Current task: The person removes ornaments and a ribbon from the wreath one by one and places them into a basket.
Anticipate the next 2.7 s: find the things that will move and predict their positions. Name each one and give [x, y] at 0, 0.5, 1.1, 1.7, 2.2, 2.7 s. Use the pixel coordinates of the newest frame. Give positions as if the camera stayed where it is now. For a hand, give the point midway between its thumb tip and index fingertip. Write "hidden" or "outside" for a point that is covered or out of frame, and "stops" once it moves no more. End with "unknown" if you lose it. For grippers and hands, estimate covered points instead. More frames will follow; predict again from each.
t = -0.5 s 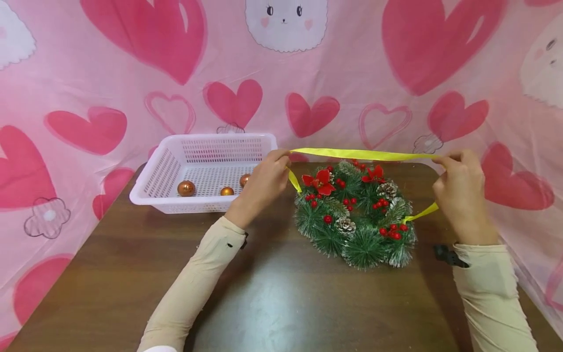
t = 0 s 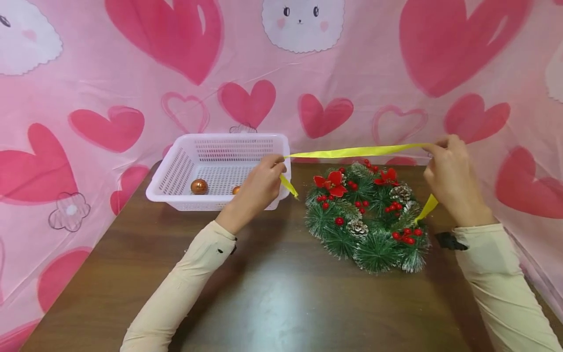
yellow satin ribbon: [359, 152] [339, 146] [316, 139] [277, 148] [250, 150] [233, 148]
left hand: [281, 172] [263, 171] [237, 166] [210, 162] [185, 158] [170, 154]
right hand: [434, 152] [416, 141] [387, 127] [337, 127] [303, 127] [278, 128]

